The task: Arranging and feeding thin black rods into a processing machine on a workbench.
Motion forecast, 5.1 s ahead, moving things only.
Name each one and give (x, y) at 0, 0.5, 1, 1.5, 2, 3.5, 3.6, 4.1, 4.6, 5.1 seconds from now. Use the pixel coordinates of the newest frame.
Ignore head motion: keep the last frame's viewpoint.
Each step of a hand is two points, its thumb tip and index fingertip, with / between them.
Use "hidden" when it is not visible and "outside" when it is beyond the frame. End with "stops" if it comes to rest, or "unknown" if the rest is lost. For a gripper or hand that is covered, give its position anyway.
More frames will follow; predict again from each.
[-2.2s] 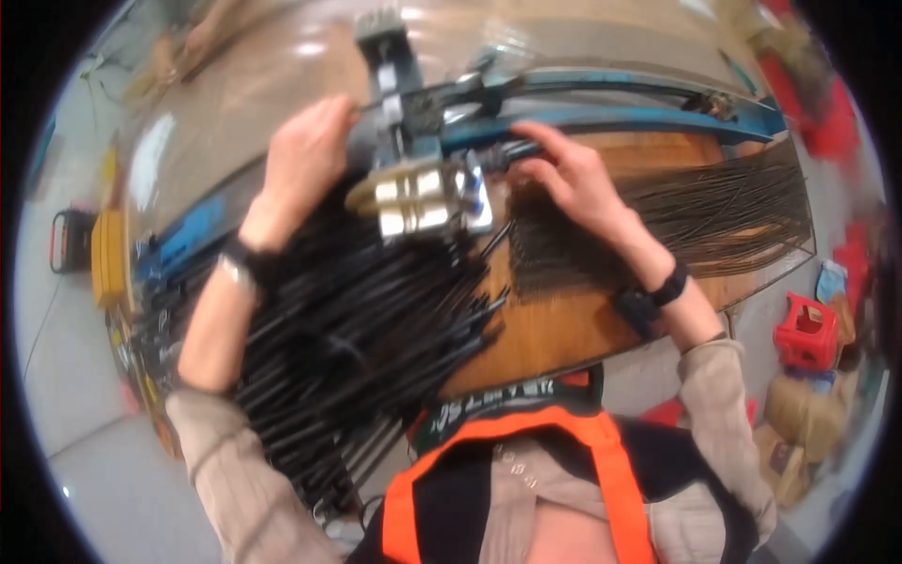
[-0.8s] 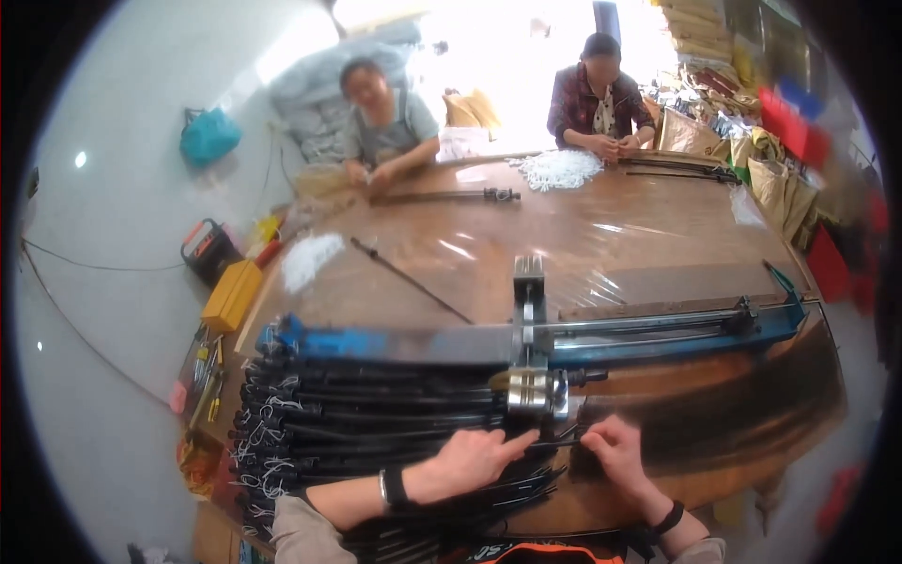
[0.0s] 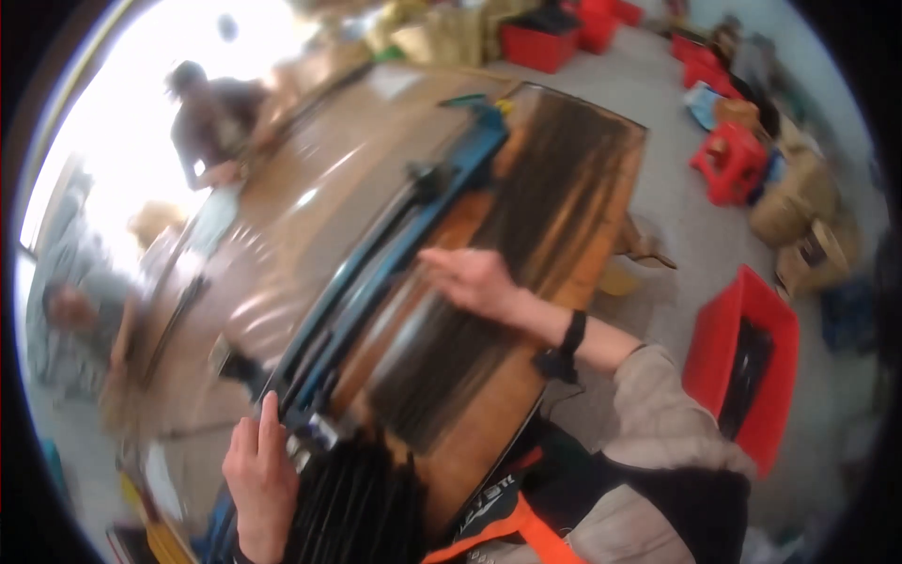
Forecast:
black rod with end fitting: (258, 427) (272, 435) (274, 478) (182, 466) (213, 527) (249, 443) (250, 444) (255, 432) (210, 430) (203, 420)
long thin coil spring: (437, 247) (475, 260) (427, 298) (363, 297) (187, 319) (361, 283) (340, 309) hidden hidden hidden
left hand: (280, 426)/(276, 389) (317, 408)/(328, 367) (299, 444)/(304, 406) (177, 478)/(158, 452) (208, 532)/(192, 515) (267, 409)/(262, 407) (269, 410)/(267, 415) (260, 411)/(260, 419) (224, 421)/(218, 415) (376, 495)/(363, 493)
right hand: (430, 286)/(425, 249) (405, 308)/(390, 271) (374, 380)/(356, 359) (382, 296)/(374, 291) (247, 404)/(247, 395) (404, 229)/(395, 222) (388, 276)/(361, 264) (368, 375)/(355, 366) (420, 406)/(390, 397) (394, 397)/(388, 392)

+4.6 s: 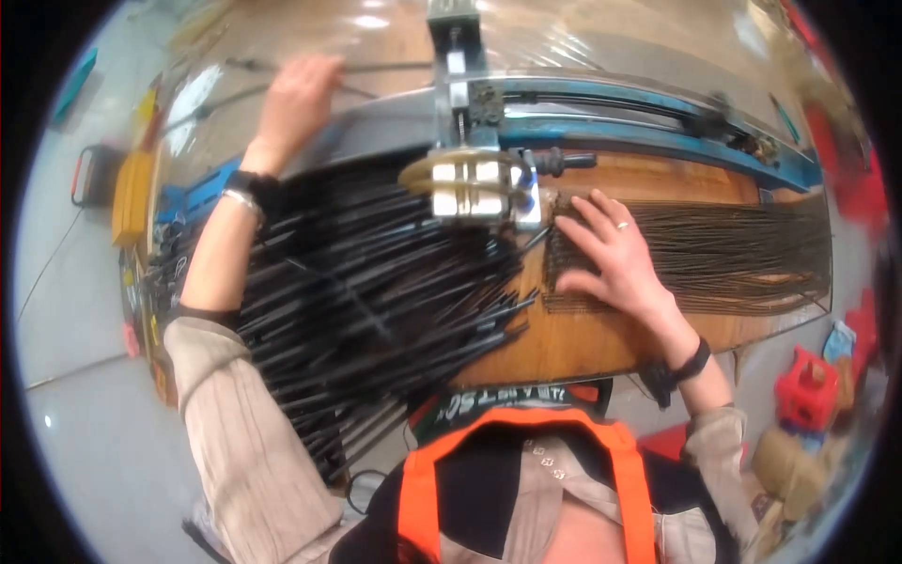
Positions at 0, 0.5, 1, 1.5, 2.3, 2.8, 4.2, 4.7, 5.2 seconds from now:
black rod with end fitting: hidden (357, 336) (386, 324) (505, 159) (532, 91) (424, 102) (195, 109) (188, 196) (264, 162)
long thin coil spring: hidden hidden (697, 251) (732, 208) (756, 210) (692, 169) (616, 90) outside (601, 90)
left hand: (346, 74)/(347, 62) (441, 291)/(430, 278) (487, 305)/(478, 287) (500, 179)/(555, 156) (552, 111)/(598, 95) (430, 115)/(489, 75) (209, 101)/(204, 66) (196, 188)/(190, 170) (295, 160)/(292, 144)
right hand: (573, 256)/(567, 222) (583, 231)/(581, 219) (581, 258)/(573, 249) (668, 212)/(693, 179) (709, 198)/(731, 177) (669, 180)/(674, 142) (577, 98)/(574, 98) (405, 70)/(408, 61) (682, 109)/(681, 106)

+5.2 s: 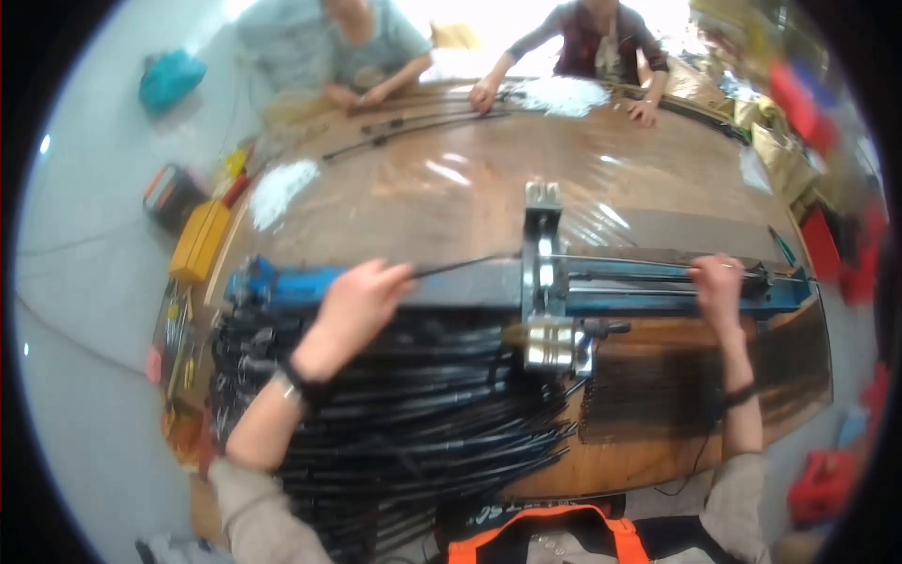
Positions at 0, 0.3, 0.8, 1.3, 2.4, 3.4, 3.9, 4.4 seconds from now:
black rod with end fitting: (381, 281) (428, 256) (429, 261) (434, 265) hidden hidden (440, 168) (440, 168)
black rod with end fitting: hidden hidden hidden hidden (450, 446) (488, 353) (591, 282) (574, 291)
long thin coil spring: (634, 261) (651, 263) (651, 270) hidden hidden hidden hidden hidden
long thin coil spring: hidden hidden hidden hidden hidden (695, 373) (728, 330) (708, 337)
left hand: (405, 288)/(403, 273) (503, 260)/(489, 260) (505, 266)/(499, 260) (499, 259)/(484, 261) (491, 442)/(485, 435) (538, 376)/(549, 362) (604, 295)/(627, 280) (580, 287)/(612, 276)
right hand: (692, 270)/(692, 268) (720, 273)/(723, 272) (722, 281)/(723, 275) (638, 341)/(644, 321) (620, 419)/(601, 411) (604, 378)/(590, 345) (668, 325)/(676, 294) (650, 313)/(660, 291)

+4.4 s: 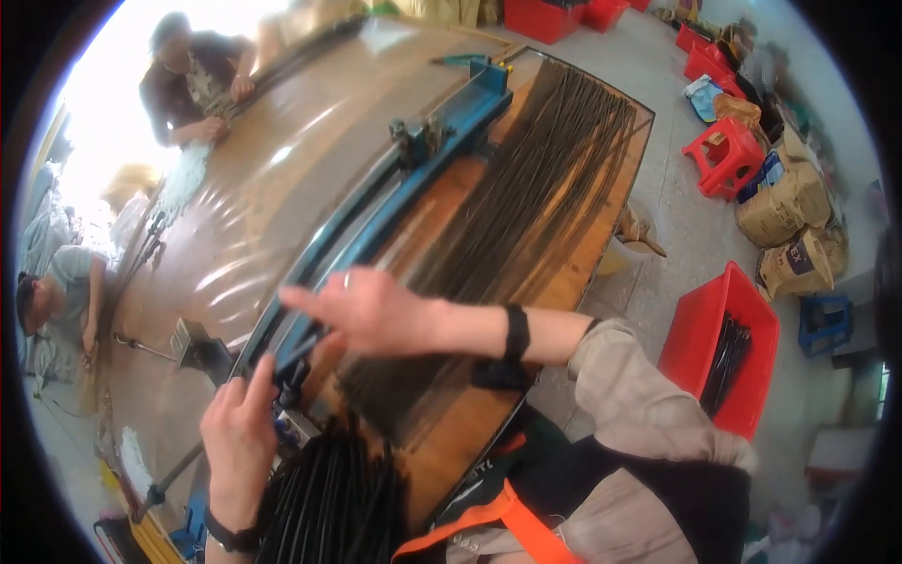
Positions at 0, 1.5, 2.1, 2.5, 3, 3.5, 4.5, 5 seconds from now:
black rod with end fitting: (233, 416) (183, 528) (199, 454) (202, 453) (210, 443) (213, 434) hidden hidden
long thin coil spring: (395, 268) (146, 318) (321, 253) (324, 247) (303, 294) hidden hidden hidden
left hand: (244, 393)/(248, 359) (186, 526)/(172, 513) (223, 408)/(218, 410) (224, 394)/(226, 401) (231, 401)/(230, 412) (226, 402)/(225, 413) (380, 512)/(373, 516) (363, 499)/(351, 489)
right hand: (314, 330)/(295, 311) (220, 409)/(218, 406) (372, 188)/(372, 185) (367, 186)/(369, 182) (359, 256)/(332, 251) (336, 368)/(318, 351) (368, 399)/(360, 395) (392, 397)/(391, 391)

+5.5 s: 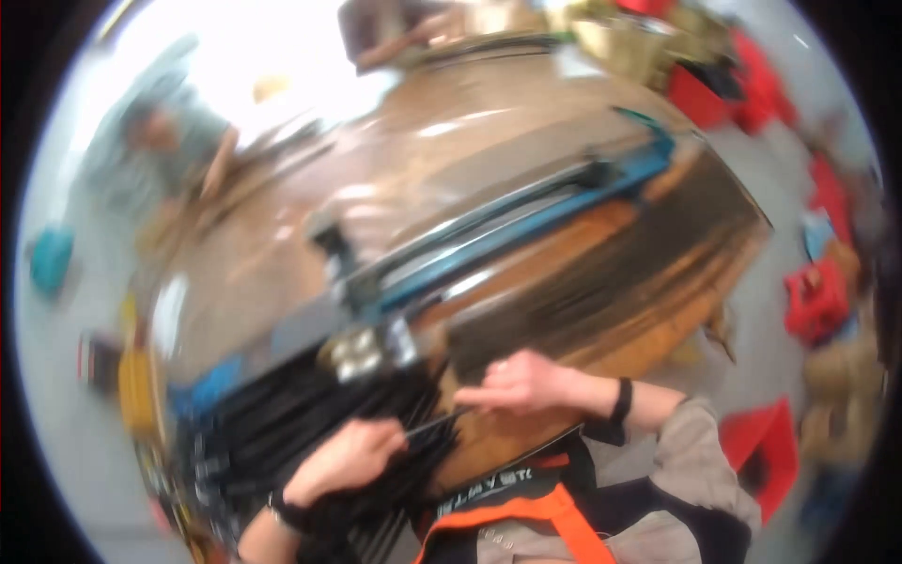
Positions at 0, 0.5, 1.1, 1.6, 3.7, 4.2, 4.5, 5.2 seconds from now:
black rod with end fitting: (345, 455) (381, 292) (331, 284) (295, 342) (260, 334) (268, 331) (286, 319) (275, 295)
long thin coil spring: (613, 317) (615, 242) (540, 243) (517, 272) (474, 221) (447, 239) hidden hidden
left hand: (402, 438)/(401, 445) (391, 298)/(407, 273) (341, 295)/(357, 260) (295, 349)/(304, 318) (315, 301)/(308, 301) (314, 305)/(310, 307) (311, 300)/(305, 307) (297, 287)/(299, 280)
right hand: (488, 404)/(461, 391) (534, 263)/(534, 223) (476, 286)/(479, 245) (477, 274)/(481, 250) (546, 179)/(551, 177) (517, 224)/(505, 203) (471, 304)/(466, 277) (457, 343)/(445, 319)

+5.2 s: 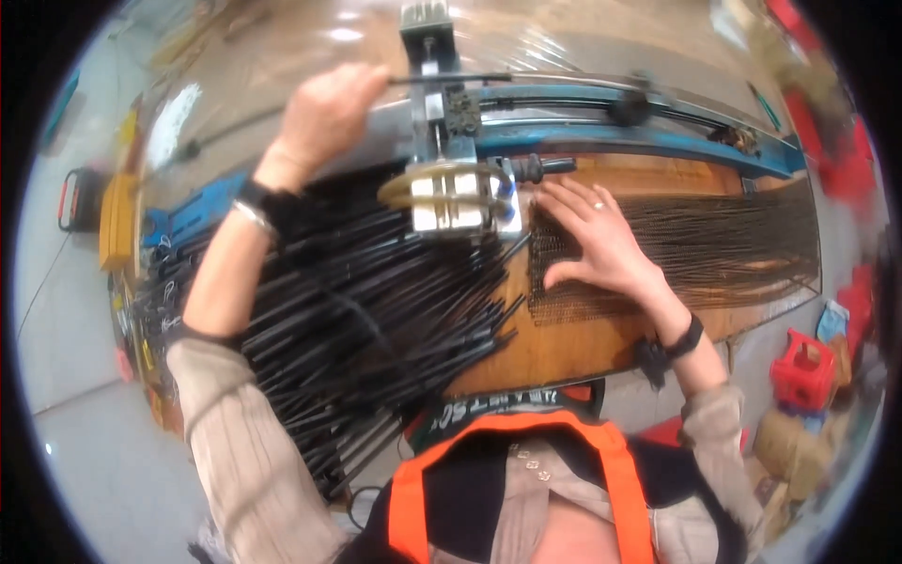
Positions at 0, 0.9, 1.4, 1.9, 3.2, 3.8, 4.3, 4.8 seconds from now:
black rod with end fitting: hidden (369, 308) (396, 305) (443, 254) (414, 157) (161, 193) (179, 212) (182, 229)
long thin coil spring: hidden (684, 237) (719, 256) (731, 246) (694, 201) outside outside outside
left hand: (367, 89)/(375, 81) (417, 304)/(420, 287) (418, 309)/(436, 277) (476, 261)/(510, 236) (410, 165)/(450, 129) (174, 179)/(170, 163) (192, 198)/(189, 191) (193, 207)/(190, 196)
right hand: (549, 225)/(549, 193) (540, 257)/(550, 257) (573, 264)/(571, 249) (620, 246)/(640, 214) (599, 171)/(619, 132) (415, 79)/(402, 63) (397, 77)/(389, 63) (387, 86)/(376, 66)

